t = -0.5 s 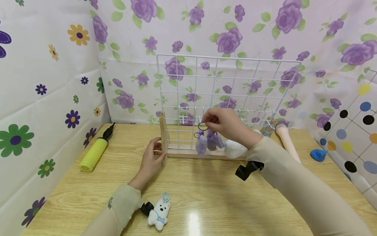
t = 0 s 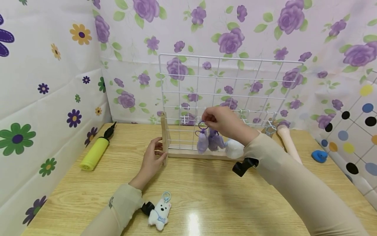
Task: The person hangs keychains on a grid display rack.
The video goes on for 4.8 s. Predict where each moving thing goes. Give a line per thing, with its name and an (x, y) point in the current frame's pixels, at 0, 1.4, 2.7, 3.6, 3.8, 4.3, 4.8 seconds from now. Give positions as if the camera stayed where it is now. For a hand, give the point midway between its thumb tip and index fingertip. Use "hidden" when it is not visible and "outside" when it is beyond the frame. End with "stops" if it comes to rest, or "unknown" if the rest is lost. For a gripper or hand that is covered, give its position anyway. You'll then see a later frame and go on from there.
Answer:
right hand: (202, 123) (199, 118) (180, 161) (168, 184) (167, 187) (165, 191) (164, 193)

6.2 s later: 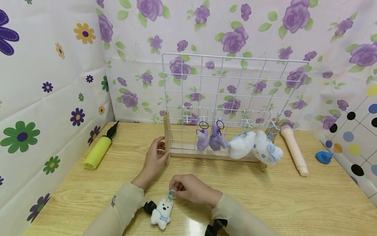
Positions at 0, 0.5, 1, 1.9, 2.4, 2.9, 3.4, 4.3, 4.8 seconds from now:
white bear keychain with blue scarf: (163, 213) (164, 212) (168, 209) (181, 190) (184, 174) (185, 161) (186, 145) (186, 138) (186, 139)
right hand: (171, 190) (171, 188) (172, 187) (177, 173) (180, 158) (182, 143) (185, 127) (185, 120) (185, 121)

